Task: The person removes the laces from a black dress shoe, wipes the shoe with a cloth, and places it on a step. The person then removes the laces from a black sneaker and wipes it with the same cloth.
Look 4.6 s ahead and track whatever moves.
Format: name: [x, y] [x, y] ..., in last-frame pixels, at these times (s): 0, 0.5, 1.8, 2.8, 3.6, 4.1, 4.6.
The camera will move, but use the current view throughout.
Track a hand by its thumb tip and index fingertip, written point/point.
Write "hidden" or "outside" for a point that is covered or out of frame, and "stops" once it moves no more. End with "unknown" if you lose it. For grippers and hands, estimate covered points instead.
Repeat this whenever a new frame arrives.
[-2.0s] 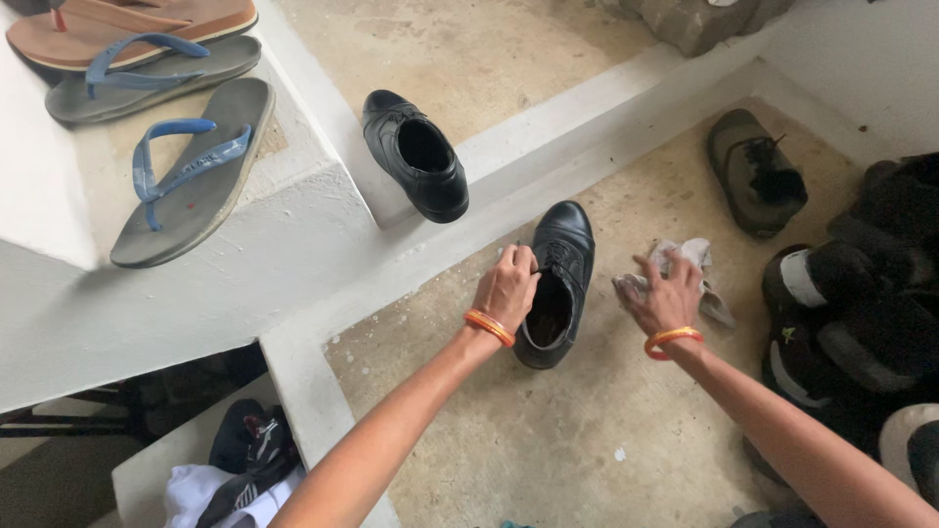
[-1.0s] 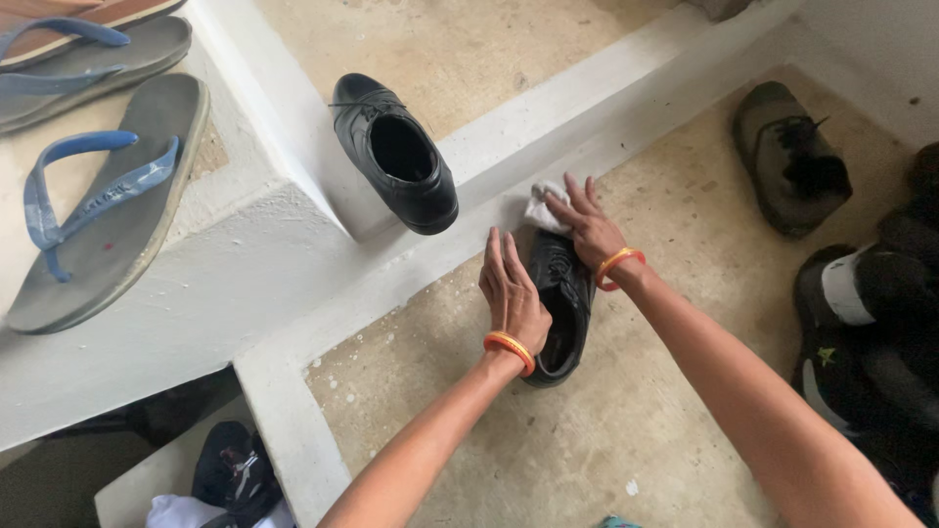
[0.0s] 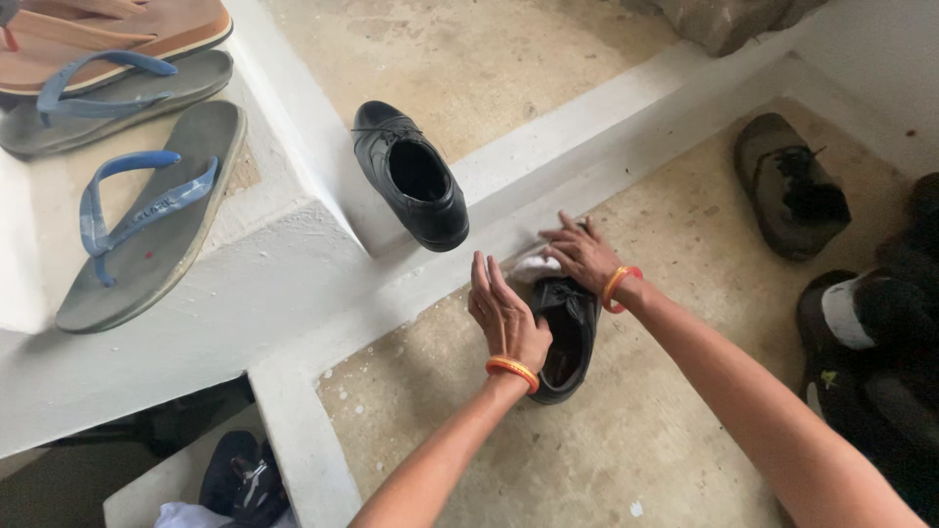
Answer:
light grey cloth: [537, 261] [568, 284] [584, 355] [592, 348] [603, 311] [612, 320] [616, 301]
left hand: [538, 312]/[490, 255] [537, 305]/[481, 259] [547, 338]/[535, 285] [550, 339]/[538, 281] [553, 339]/[537, 278] [551, 339]/[535, 278] [565, 316]/[540, 252]
right hand: [551, 252]/[543, 250] [534, 293]/[528, 287] [588, 389]/[586, 342] [597, 321]/[595, 305] [607, 310]/[594, 294] [615, 309]/[591, 282] [626, 279]/[618, 251]

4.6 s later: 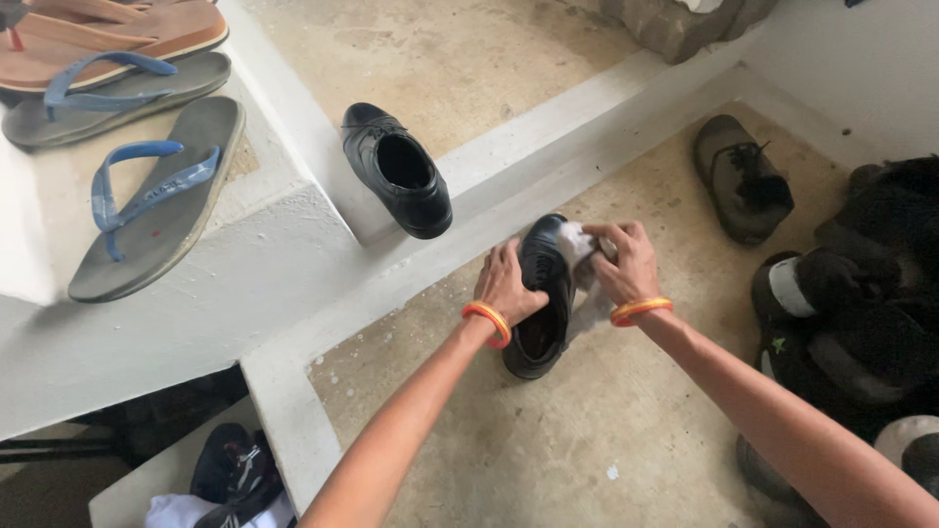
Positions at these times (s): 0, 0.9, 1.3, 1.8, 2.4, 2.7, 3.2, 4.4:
black leather dress shoe: [541, 293] [538, 294] [537, 299] [534, 292] [572, 238] [569, 225] [542, 258] [579, 201]
light grey cloth: [585, 274] [475, 299] [476, 336] [485, 279] [531, 236] [553, 238] [548, 231] [510, 276]
left hand: [540, 291]/[516, 233] [503, 298]/[515, 255] [480, 313]/[494, 305] [476, 280]/[486, 241] [529, 262]/[568, 234] [560, 296]/[597, 272] [521, 231]/[569, 201] [485, 248]/[500, 241]
right hand: [593, 254]/[586, 229] [556, 273]/[562, 245] [555, 277]/[562, 250] [555, 308]/[559, 313] [580, 256]/[577, 270] [594, 226]/[571, 239] [562, 259]/[564, 270] [593, 210]/[574, 249]

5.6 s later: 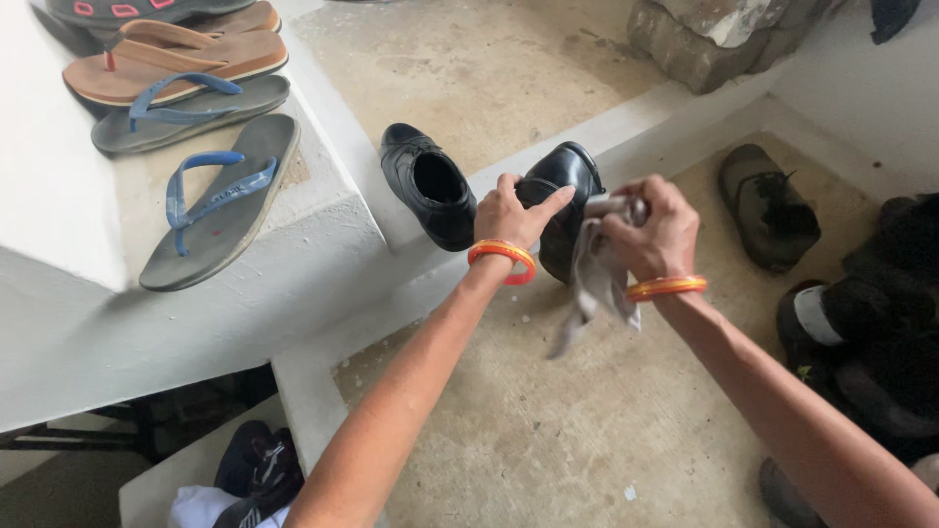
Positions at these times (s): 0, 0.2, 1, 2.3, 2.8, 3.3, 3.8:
black leather dress shoe: [562, 205] [574, 222] [561, 199] [559, 206] [568, 206] stops
light grey cloth: [594, 268] [601, 172] [595, 198] [597, 262] [599, 278] [596, 286] [604, 223]
left hand: [572, 193]/[518, 183] [589, 199]/[535, 180] [578, 179]/[519, 175] [560, 180]/[514, 179] [568, 185]/[524, 174] [565, 188]/[519, 172] [582, 193]/[536, 166]
right hand: [615, 218]/[625, 198] [582, 179]/[579, 149] [592, 204]/[611, 187] [601, 259]/[594, 237] [600, 253]/[602, 238] [611, 246]/[616, 228] [618, 200]/[621, 183]

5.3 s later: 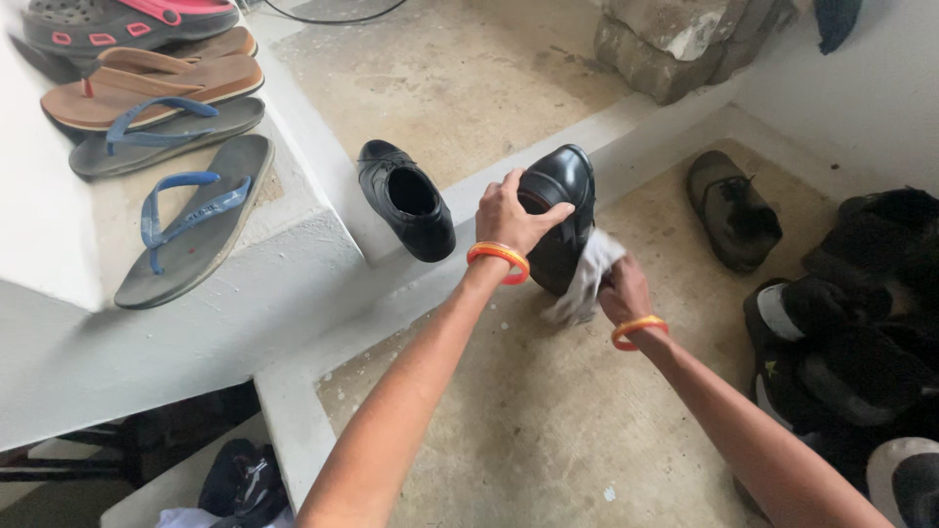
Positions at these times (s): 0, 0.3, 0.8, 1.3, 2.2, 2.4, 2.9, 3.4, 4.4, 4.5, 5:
black leather dress shoe: [559, 213] [590, 214] [565, 201] [448, 178] [423, 175] stops
black leather dress shoe: [406, 199] [406, 199] [406, 199] [373, 187] [381, 203] stops
light grey cloth: [587, 276] [593, 350] [593, 350] [593, 350] [593, 350] [593, 350] [593, 350] [593, 350] [593, 350] [607, 357] [559, 248]
black sneaker: [866, 242] [866, 242] [866, 242] [866, 242] [866, 242] [866, 242] [866, 242] [885, 215] [549, 307] [549, 308] [538, 307]
left hand: [571, 209]/[525, 173] [594, 249]/[557, 192] [520, 263]/[498, 175] [398, 228]/[395, 214] [489, 254]/[487, 201] [563, 283]/[572, 228] [705, 338]/[744, 274] [711, 302]/[744, 249] [508, 299]/[509, 291] [514, 292]/[510, 287] [520, 312]/[521, 273]
right hand: [603, 273]/[595, 249] [627, 218]/[615, 225] [554, 224]/[567, 198] [447, 221]/[464, 193] [489, 236]/[487, 190] [564, 269]/[573, 216] [761, 282]/[809, 243] [846, 244]/[880, 206] [591, 352]/[594, 313] [612, 349]/[609, 315] [544, 256]/[542, 231]

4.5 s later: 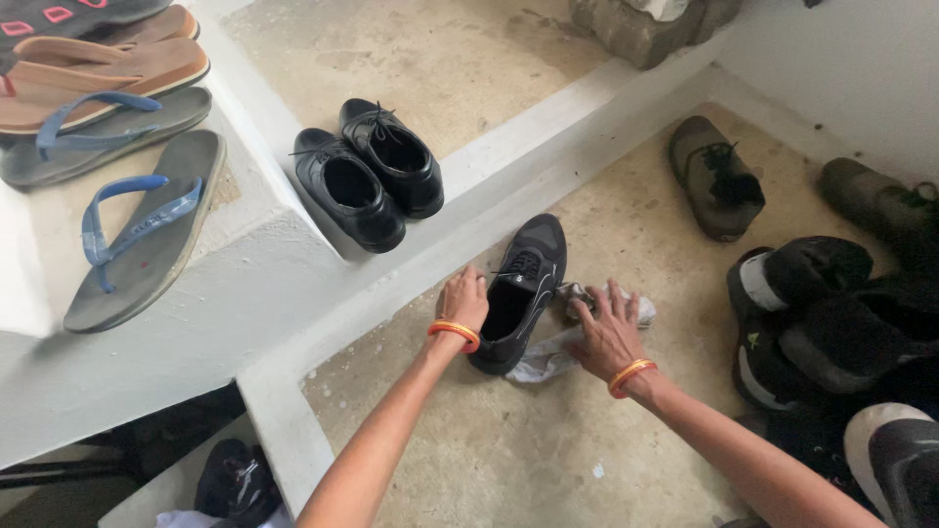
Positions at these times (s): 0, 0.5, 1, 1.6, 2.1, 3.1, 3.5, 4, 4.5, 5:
light grey cloth: [580, 337] [529, 229] [542, 261] [523, 230] [544, 315] [618, 271] stops
black shoelace: [522, 267] [522, 267] [522, 267] [522, 267] [522, 267] [502, 264] [502, 261] [518, 270] stops
left hand: [482, 279]/[479, 274] [489, 299]/[488, 260] [480, 293]/[479, 259] [492, 286]/[451, 237] [475, 280]/[464, 242] [483, 251]/[482, 246] [473, 230]/[471, 229] [508, 292]/[511, 279] [454, 235]/[450, 235] [491, 299]/[465, 246]
right hand: [582, 334]/[578, 301] [512, 240]/[509, 215] [531, 296]/[513, 257] [495, 231]/[494, 221] [553, 304]/[537, 297] [516, 288]/[516, 276] [517, 276]/[513, 273] [553, 244]/[548, 264] [540, 269]/[538, 268] [522, 277]/[525, 270]

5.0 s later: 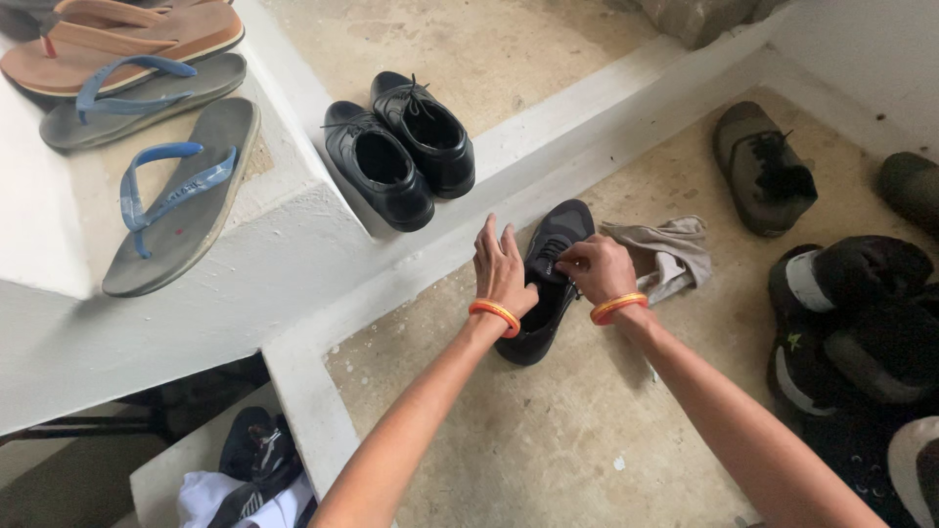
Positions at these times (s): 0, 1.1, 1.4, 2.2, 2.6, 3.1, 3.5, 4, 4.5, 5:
black shoelace: [555, 255] [558, 252] [548, 255] [560, 260] [558, 256] [626, 201] [572, 241] [566, 243] [633, 201] [611, 233]
left hand: [528, 284]/[505, 228] [512, 289]/[503, 244] stops
right hand: [563, 264]/[566, 256] [569, 250]/[568, 244] [545, 256]/[552, 254] [569, 258]/[571, 249] [566, 236]/[562, 247] [684, 144]/[664, 153] [564, 250]/[568, 240] [558, 231]/[557, 244] [730, 132]/[707, 132] [561, 245]/[561, 235]

